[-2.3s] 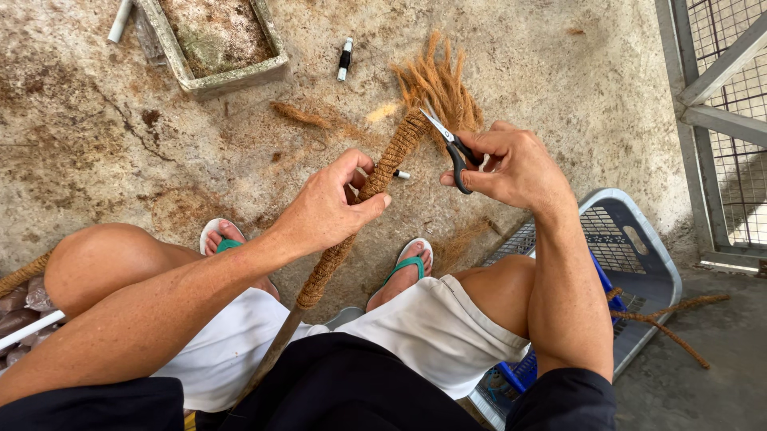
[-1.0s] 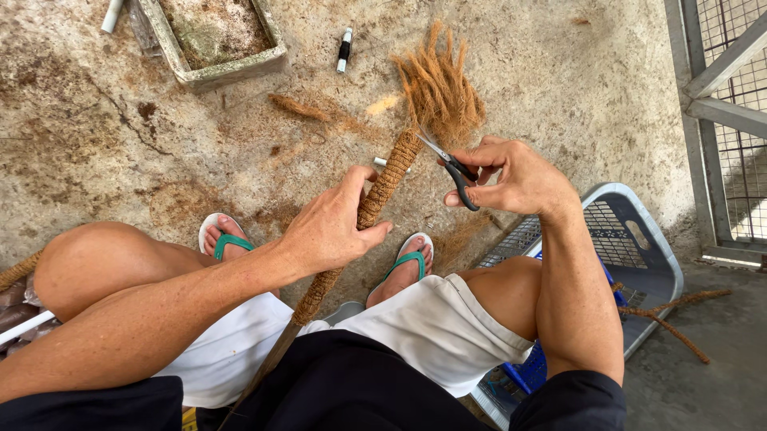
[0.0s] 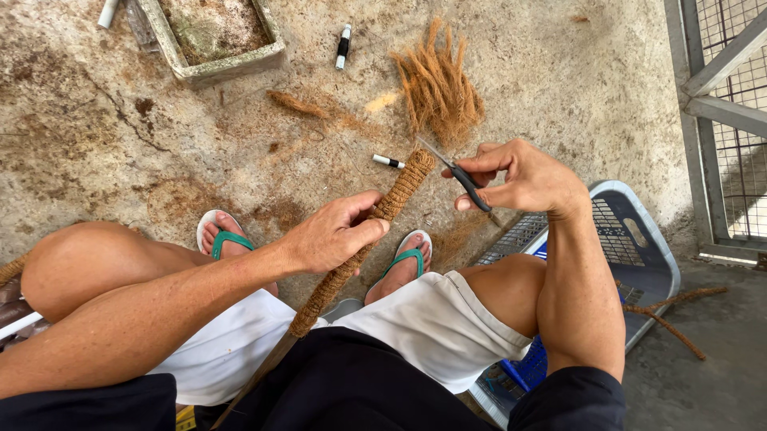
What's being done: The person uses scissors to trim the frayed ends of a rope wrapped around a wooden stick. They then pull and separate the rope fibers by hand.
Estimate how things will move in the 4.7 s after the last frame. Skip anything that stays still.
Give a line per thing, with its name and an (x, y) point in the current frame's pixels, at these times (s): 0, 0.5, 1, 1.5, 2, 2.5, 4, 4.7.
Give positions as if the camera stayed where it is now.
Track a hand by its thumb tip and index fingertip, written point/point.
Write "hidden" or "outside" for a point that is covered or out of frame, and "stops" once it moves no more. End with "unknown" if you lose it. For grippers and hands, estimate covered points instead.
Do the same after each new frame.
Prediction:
black-handled scissors: (455, 171) (438, 165) (435, 161) (434, 160) (432, 157) (430, 154) (427, 151) (446, 154)
left hand: (384, 227)/(385, 229) (382, 221)/(368, 198) (381, 220)/(365, 195) (379, 221)/(362, 194) (379, 219)/(361, 191) (377, 218)/(358, 190) (377, 207)/(358, 188) (375, 208)/(360, 193)
right hand: (461, 209)/(449, 177) (446, 207)/(440, 158) (448, 198)/(443, 153) (442, 199)/(440, 153) (439, 194)/(439, 148) (440, 183)/(434, 150) (431, 181)/(433, 141) (445, 198)/(437, 157)

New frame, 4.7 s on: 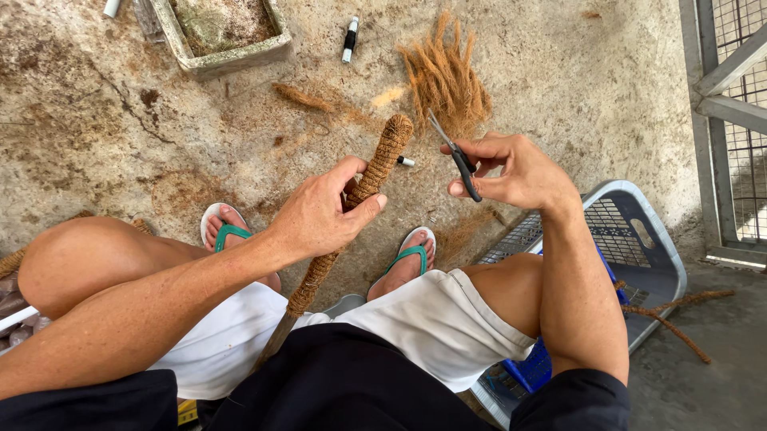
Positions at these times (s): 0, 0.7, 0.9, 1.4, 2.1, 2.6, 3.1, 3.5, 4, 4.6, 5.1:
wooden stick wrapped with coir rope: (295, 310) (298, 309) (297, 311) (294, 310) (288, 308) (288, 305) (288, 305) (286, 305) (283, 301) (280, 296) (278, 296)
black-handled scissors: (454, 150) (438, 146) (443, 140) (439, 140) (432, 140) (429, 141) (428, 141) (417, 141) (405, 148) (393, 146) (386, 148)
left hand: (381, 203)/(366, 187) (386, 208)/(370, 185) (386, 206)/(370, 187) (380, 196)/(359, 200) (365, 182)/(365, 196) (367, 183)/(366, 195) (362, 178)/(365, 192) (356, 172)/(379, 167) (347, 157)/(377, 151) (337, 144)/(353, 136) (325, 129)/(352, 128)
right hand: (452, 194)/(445, 153) (438, 181)/(430, 150) (441, 183)/(437, 146) (434, 184)/(438, 142) (440, 174)/(438, 118) (436, 161)/(434, 127) (439, 162)/(432, 124) (429, 171)/(425, 122) (421, 171)/(413, 131) (394, 184)/(397, 135) (387, 172)/(392, 137)

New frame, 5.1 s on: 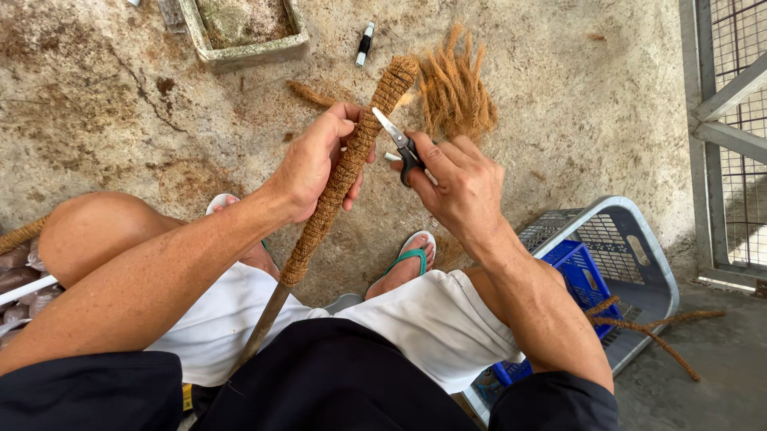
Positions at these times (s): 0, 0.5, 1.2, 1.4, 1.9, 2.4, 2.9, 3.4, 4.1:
wooden stick wrapped with coir rope: (289, 280) (294, 277) (355, 255) (354, 239) (365, 203) (371, 198) (374, 195) (362, 124) (396, 121)
black-handled scissors: (403, 144) (431, 131) (534, 104) (546, 101) (448, 156) (457, 152) (457, 156) (440, 166) (452, 126)
left hand: (346, 121)/(371, 123) (358, 130)/(381, 130) (340, 299)/(364, 246) (331, 284)/(333, 282) (350, 250)/(339, 254) (356, 242)/(339, 244) (357, 239)/(343, 238) (352, 150)/(366, 163) (380, 158)/(383, 170)
right hand: (401, 168)/(409, 133) (403, 154)/(412, 133) (497, 114)/(516, 94) (496, 118)/(517, 97) (443, 186)/(459, 134) (449, 183)/(470, 139) (450, 182)/(472, 142) (421, 195)/(443, 152) (443, 147)/(461, 116)

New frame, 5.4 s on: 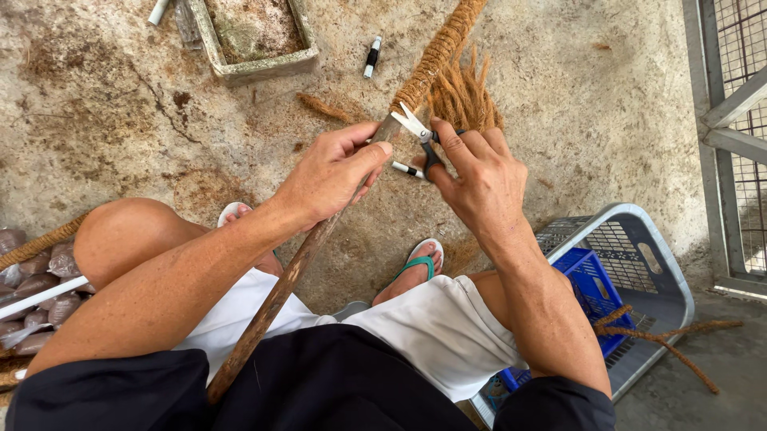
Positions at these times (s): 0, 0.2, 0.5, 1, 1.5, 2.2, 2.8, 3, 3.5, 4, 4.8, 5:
wooden stick wrapped with coir rope: (398, 110) (399, 107) (400, 107) (401, 107) (391, 95) (395, 101) (388, 98) (383, 94) (376, 80) (377, 84) (415, 176) (414, 174)
black-handled scissors: (425, 139) (428, 136) (428, 136) (422, 137) (426, 137) (367, 179) (509, 139) (503, 145) (473, 191) (467, 190) (461, 198) (461, 198)
left hand: (389, 147)/(389, 163) (390, 150)/(398, 149) (391, 155)/(399, 125) (383, 157)/(388, 114) (385, 154)/(380, 143) (391, 154)/(378, 141) (364, 140)/(371, 141) (367, 138)/(370, 129) (371, 132)/(359, 106) (371, 127)/(356, 107) (409, 198)/(399, 215) (405, 195)/(407, 211)
right hand: (429, 166)/(437, 123) (426, 166)/(439, 121) (433, 155)/(435, 122) (426, 168)/(436, 128) (423, 169)/(431, 135) (379, 203)/(374, 187) (498, 163)/(497, 154) (499, 165)/(503, 157) (466, 197)/(472, 199) (473, 172)/(477, 169) (479, 79)/(468, 98) (480, 76)/(465, 92)

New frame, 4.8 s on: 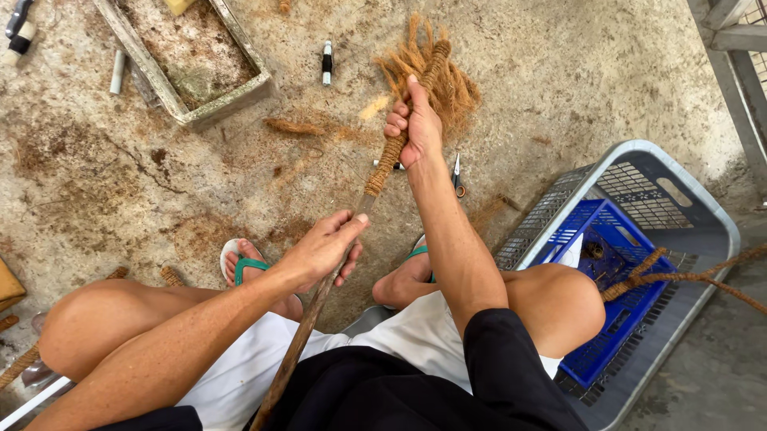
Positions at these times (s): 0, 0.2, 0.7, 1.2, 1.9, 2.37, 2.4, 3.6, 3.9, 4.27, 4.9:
wooden stick wrapped with coir rope: (373, 190) (369, 189) (308, 140) (289, 114) (274, 93) (269, 63) (267, 61) (267, 85) (266, 84) (260, 85) (281, 88)
strand of loose coir fibers: hidden hidden hidden (435, 81) (450, 29) (366, 53) (358, 64) (322, 156) (324, 155) (314, 157) (327, 166)
left hand: (366, 217)/(365, 233) (360, 215)/(369, 228) (305, 176)/(317, 173) (283, 160)/(294, 146) (278, 151)/(277, 131) (294, 139)/(284, 128) (295, 139)/(283, 128) (307, 168)/(285, 137) (305, 169)/(282, 137) (307, 169)/(282, 142) (313, 174)/(296, 140)
right hand: (414, 76)/(410, 97) (412, 73)/(404, 92) (408, 89)/(406, 90) (423, 82)/(429, 70) (443, 39)/(447, 33) (378, 71)/(377, 61) (368, 81)/(367, 72) (339, 167)/(343, 164) (345, 165)/(347, 164) (331, 168)/(335, 167) (351, 172)/(355, 168)

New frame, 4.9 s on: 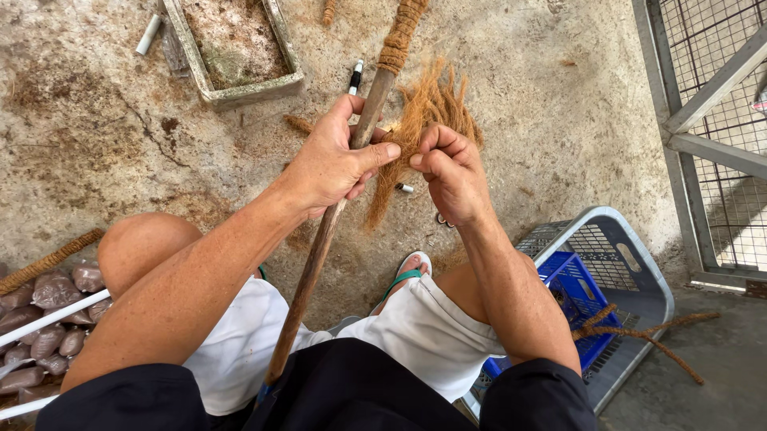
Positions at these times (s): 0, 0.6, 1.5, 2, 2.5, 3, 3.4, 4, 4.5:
wooden stick wrapped with coir rope: (389, 66) (382, 65) (397, 74) (383, 59) (414, 84) (424, 97) (425, 105) (417, 113) (417, 115)
strand of loose coir fibers: (403, 146) (399, 142) (415, 167) (439, 205) (421, 166) (413, 166) (402, 185) (384, 195) (389, 200)
left hand: (398, 148)/(380, 117) (395, 142)/(374, 113) (379, 111)/(380, 123) (361, 104)/(371, 69) (396, 136)/(408, 104) (403, 146)/(410, 110) (413, 155)/(412, 119) (404, 147)/(399, 139) (401, 149)/(402, 141)
right hand: (417, 158)/(424, 154) (412, 144)/(414, 137) (427, 140)/(425, 141) (425, 170)/(440, 181) (434, 139)/(435, 144) (434, 129)/(430, 136) (432, 131)/(428, 140) (422, 137)/(417, 150) (425, 134)/(418, 147)

